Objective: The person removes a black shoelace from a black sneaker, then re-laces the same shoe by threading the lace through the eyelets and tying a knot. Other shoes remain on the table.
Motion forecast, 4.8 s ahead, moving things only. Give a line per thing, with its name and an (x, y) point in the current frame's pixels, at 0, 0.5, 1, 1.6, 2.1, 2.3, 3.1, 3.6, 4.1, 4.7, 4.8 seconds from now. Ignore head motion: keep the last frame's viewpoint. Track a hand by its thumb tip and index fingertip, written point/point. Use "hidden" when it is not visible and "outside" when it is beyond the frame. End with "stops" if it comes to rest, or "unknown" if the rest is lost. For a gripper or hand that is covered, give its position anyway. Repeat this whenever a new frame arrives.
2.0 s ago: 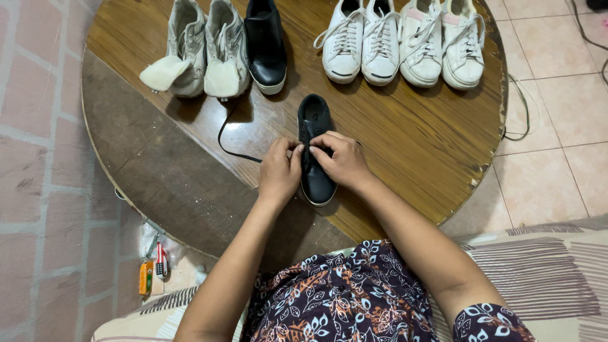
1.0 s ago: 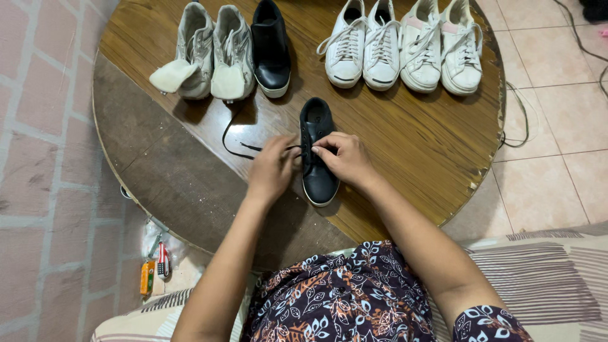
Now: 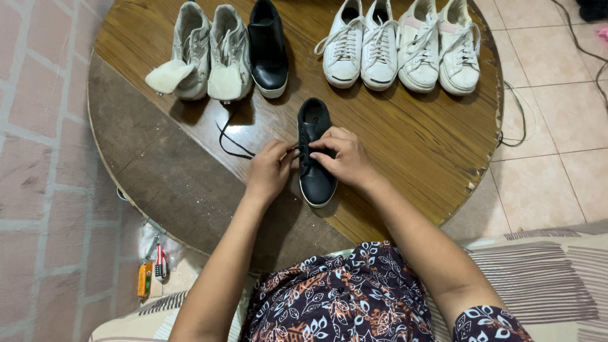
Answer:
black shoelace: (302, 150) (299, 150) (295, 153) (296, 144) (315, 141) (317, 142) (306, 144) (305, 150) (309, 148) (316, 147) (317, 148)
left hand: (294, 152)/(294, 142) (277, 148)/(280, 143) (291, 163)/(289, 155) (307, 163)/(300, 153) (308, 144)/(305, 140) (305, 142)/(302, 138) (248, 142)/(247, 141) (285, 150)/(286, 138) (300, 139)/(296, 136) (308, 143)/(309, 140) (306, 144)/(311, 141)
right hand: (314, 156)/(312, 145) (320, 158)/(315, 144) (300, 165)/(302, 154) (303, 148)/(309, 146) (364, 118)/(366, 125) (395, 112)/(395, 121) (352, 129)/(349, 128) (318, 141)/(315, 140) (315, 141)/(322, 142) (324, 137)/(330, 141) (324, 138)/(329, 141)

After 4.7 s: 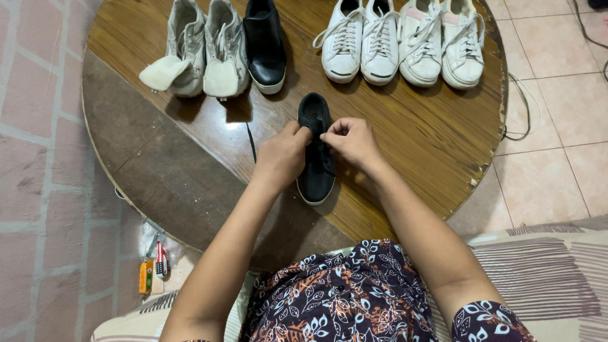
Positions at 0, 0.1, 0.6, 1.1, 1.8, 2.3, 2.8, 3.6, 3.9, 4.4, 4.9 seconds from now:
black shoelace: (314, 146) (315, 147) (316, 147) (322, 149) (323, 149) (322, 149) (315, 151) (317, 154) (316, 155) (317, 155) (327, 156)
left hand: (306, 142)/(307, 139) (304, 143)/(309, 140) (315, 145)/(313, 141) (316, 147)/(314, 143) (317, 147)/(315, 143) (316, 149)/(313, 145) (296, 148)/(296, 139) (283, 158)/(294, 146) (277, 167)/(298, 148) (291, 155)/(290, 134) (322, 154)/(324, 148)
right hand: (323, 135)/(328, 139) (323, 135)/(328, 139) (320, 144)/(325, 140) (358, 142)/(356, 137) (343, 149)/(344, 146) (349, 148)/(345, 134) (337, 152)/(338, 150) (350, 150)/(350, 151) (350, 151)/(351, 153) (373, 153)/(372, 155) (350, 153)/(339, 147)

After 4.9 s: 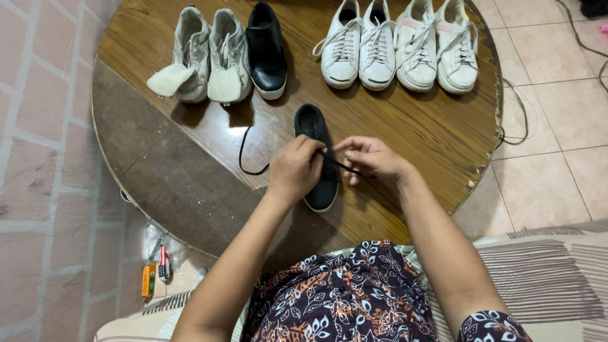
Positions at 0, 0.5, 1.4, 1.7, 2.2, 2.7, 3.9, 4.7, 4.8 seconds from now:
black shoelace: (325, 157) (302, 150) (311, 152) (321, 153) (318, 154) (315, 151) (304, 153) (295, 150) (294, 150)
left hand: (320, 154)/(322, 149) (259, 133)/(260, 129) (279, 148)/(279, 144) (316, 148)/(318, 140) (330, 150)/(329, 147) (307, 141)/(307, 133) (299, 148)/(296, 142) (223, 146)/(219, 147) (219, 147)/(215, 149)
right hand: (347, 154)/(337, 149) (321, 154)/(319, 154) (365, 136)/(359, 131) (366, 138)/(365, 137) (332, 143)/(327, 135) (328, 152)/(330, 147) (310, 145)/(310, 141) stops

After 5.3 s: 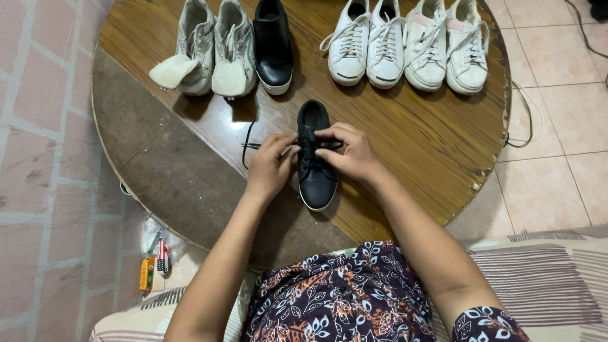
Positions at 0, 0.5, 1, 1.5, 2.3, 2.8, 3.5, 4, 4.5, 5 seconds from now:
black shoelace: (307, 149) (304, 147) (303, 148) (298, 145) (318, 142) (314, 144) (310, 146) (316, 146) (317, 145) (320, 146)
left hand: (295, 147)/(295, 136) (274, 142)/(277, 137) (269, 148)/(268, 139) (293, 148)/(291, 141) (310, 142)/(307, 137) (277, 142)/(277, 139) (299, 148)/(301, 137) (307, 145)/(309, 137) (313, 141)/(315, 136) (311, 141)/(316, 138)
right hand: (318, 152)/(316, 133) (318, 163)/(317, 130) (319, 165)/(317, 131) (306, 158)/(304, 144) (341, 144)/(340, 141) (373, 135)/(369, 130) (319, 145)/(316, 139) (327, 128)/(319, 114) (323, 134)/(324, 125) (329, 134)/(325, 128)

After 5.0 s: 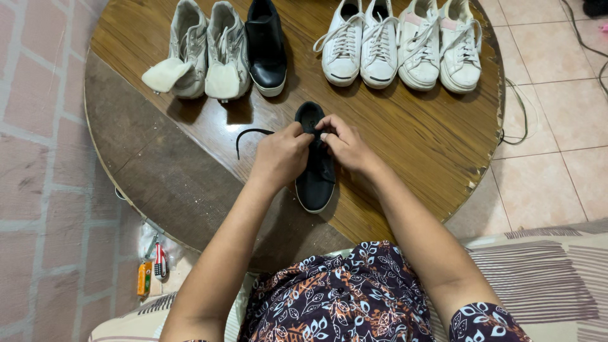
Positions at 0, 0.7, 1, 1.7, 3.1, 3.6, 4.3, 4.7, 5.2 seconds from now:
left hand: (305, 143)/(309, 140) (307, 148)/(309, 149) (309, 146)/(310, 144) (309, 144)/(309, 143) (313, 144)/(313, 140) (317, 147)/(316, 144) stops
right hand: (324, 135)/(319, 129) (325, 135)/(319, 129) (322, 133)/(317, 126) (321, 150)/(320, 136) (324, 152)/(322, 143) (326, 152)/(325, 144) (338, 144)/(338, 143) (395, 120)/(395, 118) (342, 144)/(341, 132)

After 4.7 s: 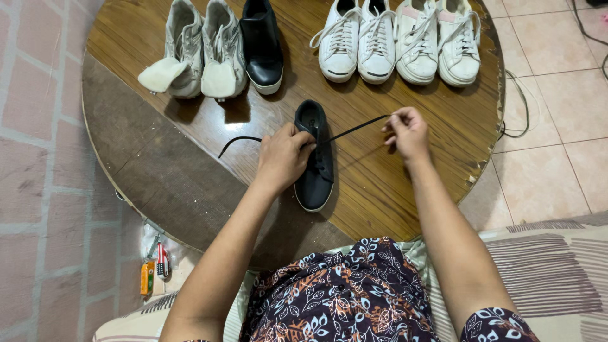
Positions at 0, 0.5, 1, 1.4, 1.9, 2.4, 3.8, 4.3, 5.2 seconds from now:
left hand: (313, 147)/(312, 143) (313, 149)/(311, 143) (310, 151)/(310, 143) (295, 149)/(302, 135) (295, 150)/(292, 146) (295, 148)/(290, 145) (286, 151)/(282, 137) (330, 155)/(327, 141) (309, 154)/(312, 134)
right hand: (394, 116)/(394, 114) (340, 142)/(338, 129) (344, 144)/(347, 142) (346, 147)/(343, 138) (328, 150)/(326, 140) (328, 142)/(327, 149) (415, 116)/(406, 128) (460, 108)/(435, 125) (431, 111)/(429, 107)

